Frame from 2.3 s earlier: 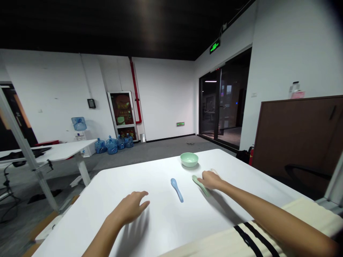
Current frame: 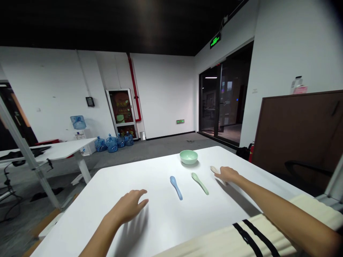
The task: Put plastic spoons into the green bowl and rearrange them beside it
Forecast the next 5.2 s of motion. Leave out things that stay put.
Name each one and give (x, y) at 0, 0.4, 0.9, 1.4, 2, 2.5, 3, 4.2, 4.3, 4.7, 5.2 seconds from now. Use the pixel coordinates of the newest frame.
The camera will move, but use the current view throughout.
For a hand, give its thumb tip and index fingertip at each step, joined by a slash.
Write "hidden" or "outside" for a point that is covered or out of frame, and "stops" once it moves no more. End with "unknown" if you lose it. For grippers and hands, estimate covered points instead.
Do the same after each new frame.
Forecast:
beige plastic spoon: (218, 173) (219, 173) (206, 160) (193, 154) (190, 158) (190, 157) (192, 160) stops
right hand: (216, 174)/(221, 175) (222, 179)/(222, 176) (209, 163)/(212, 165) (196, 155)/(198, 157) (192, 158)/(194, 159) (190, 157)/(194, 160) (196, 163)/(200, 161) (199, 172)/(201, 167) stops

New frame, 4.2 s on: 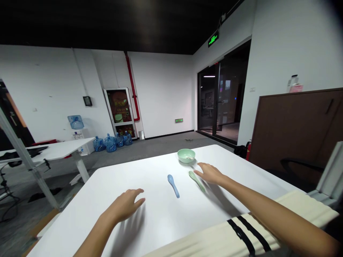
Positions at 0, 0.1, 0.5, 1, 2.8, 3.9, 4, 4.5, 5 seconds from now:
beige plastic spoon: (189, 158) (189, 158) (189, 158) (189, 158) (186, 157) (197, 170) (198, 172) (200, 176) (200, 176)
right hand: (195, 171)/(197, 165) (195, 171)/(197, 166) (195, 172)/(197, 167) (195, 173)/(197, 168) (186, 156)/(189, 156) (201, 179)/(205, 183) (203, 180)/(206, 184) (205, 183)/(208, 187) (205, 184)/(209, 188)

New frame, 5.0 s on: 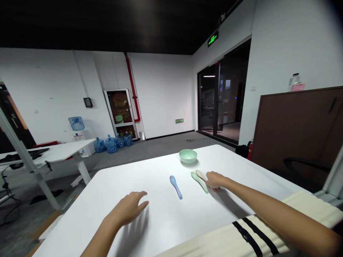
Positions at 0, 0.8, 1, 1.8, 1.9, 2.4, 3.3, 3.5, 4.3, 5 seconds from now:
beige plastic spoon: (203, 177) (202, 175) (199, 171) (199, 173) (200, 174) (201, 174) (182, 181) (180, 182) stops
right hand: (209, 186)/(213, 189) (207, 182)/(210, 186) (203, 179)/(207, 184) (204, 180)/(208, 184) (204, 180)/(208, 184) (206, 180)/(209, 184) (186, 188)/(190, 192) (186, 190)/(188, 194) (182, 190)/(185, 191) (174, 187)/(176, 187)

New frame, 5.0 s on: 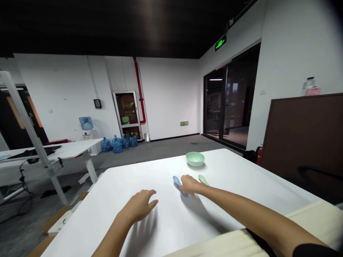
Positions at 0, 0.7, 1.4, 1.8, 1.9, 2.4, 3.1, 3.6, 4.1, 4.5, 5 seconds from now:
beige plastic spoon: (189, 186) (190, 187) (190, 187) (190, 187) (190, 187) (190, 187) (190, 187) (190, 187) (189, 186) (191, 166) (198, 158)
blue plastic spoon: (180, 186) (222, 177) stops
right hand: (183, 188)/(185, 188) (223, 177)/(226, 178) (227, 181)/(228, 180) (221, 175)/(225, 176) (218, 172)/(223, 174) (204, 173)/(206, 169) (203, 179)/(205, 175) (191, 181)/(197, 183) (192, 192)/(193, 190) (193, 169)/(198, 173) (198, 157)/(202, 158)

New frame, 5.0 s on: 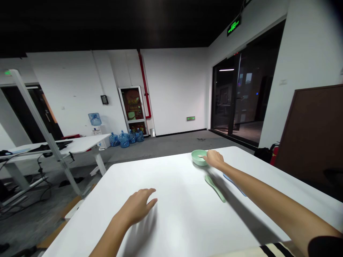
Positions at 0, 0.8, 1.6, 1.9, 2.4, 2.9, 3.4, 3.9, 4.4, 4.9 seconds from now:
beige plastic spoon: (204, 157) (204, 160) (205, 162) (205, 162) (205, 162) (205, 162) (205, 162) (203, 158) (202, 157) (207, 167)
right hand: (204, 156)/(208, 158) (204, 159)/(208, 160) (209, 183)/(209, 171) (211, 184)/(210, 172) (212, 185)/(211, 174) (212, 182)/(212, 174) (213, 154)/(215, 158) (202, 158)/(207, 158) (204, 158)/(207, 159) (209, 174)/(214, 179)

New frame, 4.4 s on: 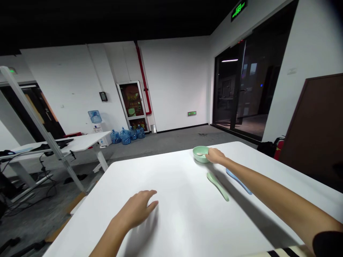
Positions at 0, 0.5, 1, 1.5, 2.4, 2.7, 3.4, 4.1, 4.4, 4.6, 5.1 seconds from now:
beige plastic spoon: (204, 155) (211, 168) (214, 198) (220, 200) (227, 209) (230, 217) (242, 251) stops
green plastic spoon: (218, 186) (218, 186) (218, 186) (218, 186) (218, 186) (218, 186) (220, 187) (200, 187) (194, 190) stops
left hand: (158, 202)/(157, 193) (156, 208)/(156, 196) stops
right hand: (206, 156)/(209, 156) (213, 173)/(218, 178) (218, 199)/(222, 205) (217, 198)/(222, 200) (217, 198)/(221, 197) unknown

